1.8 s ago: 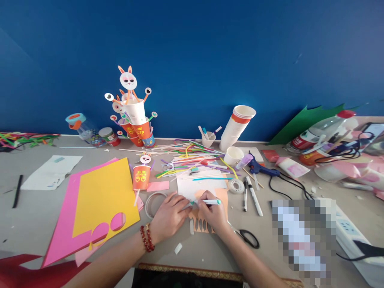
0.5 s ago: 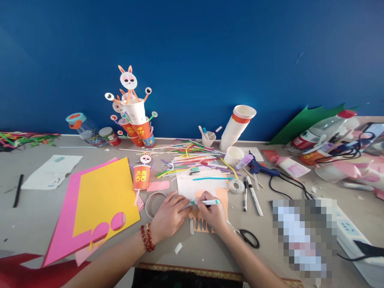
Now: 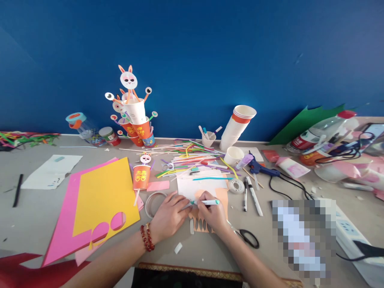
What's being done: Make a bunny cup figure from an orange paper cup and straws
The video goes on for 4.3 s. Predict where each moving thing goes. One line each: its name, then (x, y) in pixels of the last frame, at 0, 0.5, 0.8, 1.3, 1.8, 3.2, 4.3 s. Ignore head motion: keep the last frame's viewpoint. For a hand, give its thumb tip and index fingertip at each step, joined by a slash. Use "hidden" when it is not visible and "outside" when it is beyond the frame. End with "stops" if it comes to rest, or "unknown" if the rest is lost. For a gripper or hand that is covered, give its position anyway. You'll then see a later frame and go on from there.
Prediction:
white marker with teal end: (208, 202) (208, 201) (208, 202) (214, 198) (227, 194) (230, 215) (236, 204)
left hand: (187, 214)/(194, 209) (187, 215)/(194, 209) (188, 214)/(194, 209) (187, 214)/(193, 209) (184, 210)/(191, 208) (174, 216)/(175, 221) (192, 170)/(195, 171)
right hand: (199, 200)/(201, 205) (200, 199)/(201, 204) (199, 199)/(201, 204) (204, 194)/(205, 201) (214, 186)/(210, 184) (217, 209)/(217, 213) (223, 197)/(221, 201)

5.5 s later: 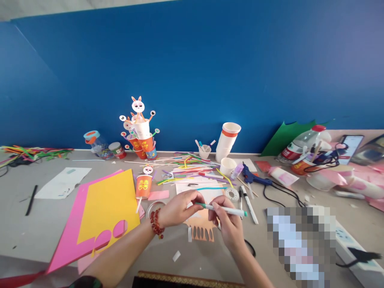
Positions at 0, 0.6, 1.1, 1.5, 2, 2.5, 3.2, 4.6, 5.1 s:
white marker with teal end: (228, 210) (236, 219) (207, 192) (193, 179) stops
teal marker cap: (203, 206) (215, 225) hidden hidden hidden hidden (184, 172) stops
orange cup bunny figure with straw handle: (143, 186) (143, 186) (143, 186) (143, 186) (143, 186) (145, 186) (162, 203) (169, 186) (171, 182)
left hand: (202, 205)/(204, 205) (214, 230)/(212, 238) (178, 174)/(177, 177) (183, 192)/(186, 190) (185, 218)/(186, 211) (146, 183)/(135, 178) (161, 201)/(148, 186) (169, 185)/(155, 175) (168, 181)/(160, 172)
right hand: (215, 203)/(213, 211) (226, 207)/(216, 225) (216, 199)/(212, 200) (203, 216)/(202, 220) (198, 214)/(190, 210) (196, 214)/(192, 208) (198, 210)/(195, 209) stops

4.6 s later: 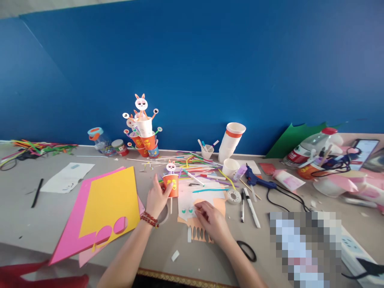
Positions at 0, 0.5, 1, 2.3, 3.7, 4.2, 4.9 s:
thin white tape roll: (159, 214) (159, 214) (158, 215) (197, 212) (190, 208) (189, 208) (187, 210)
left hand: (170, 184)/(157, 174) (169, 180)/(162, 171) (157, 227)/(157, 229) (189, 218)/(197, 226) (194, 223)/(199, 224) (192, 225)/(200, 221) (188, 220)/(195, 221)
right hand: (198, 210)/(195, 209) (198, 210)/(196, 209) (198, 211)/(194, 210) (203, 211)/(199, 218) (203, 224)/(201, 216) (203, 218)/(203, 223) (198, 221)/(200, 219)

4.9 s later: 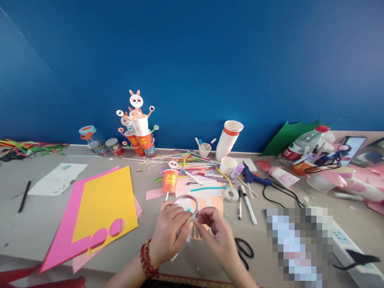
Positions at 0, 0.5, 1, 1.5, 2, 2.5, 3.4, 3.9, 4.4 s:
thin white tape roll: (185, 210) (184, 209) (171, 204) (178, 203) (180, 203) (181, 203) (184, 206) (156, 193) (144, 207)
left hand: (186, 220)/(194, 221) (185, 220)/(191, 223) (163, 209)/(170, 210) (183, 220)/(189, 210) (186, 219)/(192, 212) (186, 217)/(189, 219) (183, 216)/(192, 216) (151, 201)/(157, 197) (173, 219)/(177, 213)
right hand: (197, 221)/(198, 219) (197, 221)/(196, 228) (208, 216)/(206, 221) (193, 224)/(197, 202) (196, 220)/(197, 203) (197, 218)/(200, 199) (196, 219)/(196, 203) (211, 219)/(213, 207) (204, 209)/(204, 196)

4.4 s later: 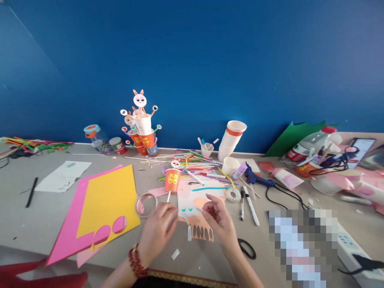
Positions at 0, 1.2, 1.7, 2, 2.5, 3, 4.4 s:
small paper circle with teal mark: (191, 210) (193, 211) (194, 211) (195, 210) (196, 210) (197, 212) (196, 217)
left hand: (174, 218)/(178, 212) (188, 213)/(191, 210) (188, 213)/(195, 212) (192, 211)/(196, 208) (196, 211)/(196, 206) (197, 211)/(195, 207) (193, 218)/(192, 214)
right hand: (205, 209)/(206, 196) (207, 213)/(208, 198) (205, 214)/(207, 197) (205, 213)/(210, 195) (204, 213)/(212, 194) (202, 216)/(206, 204) (202, 216)/(202, 193)

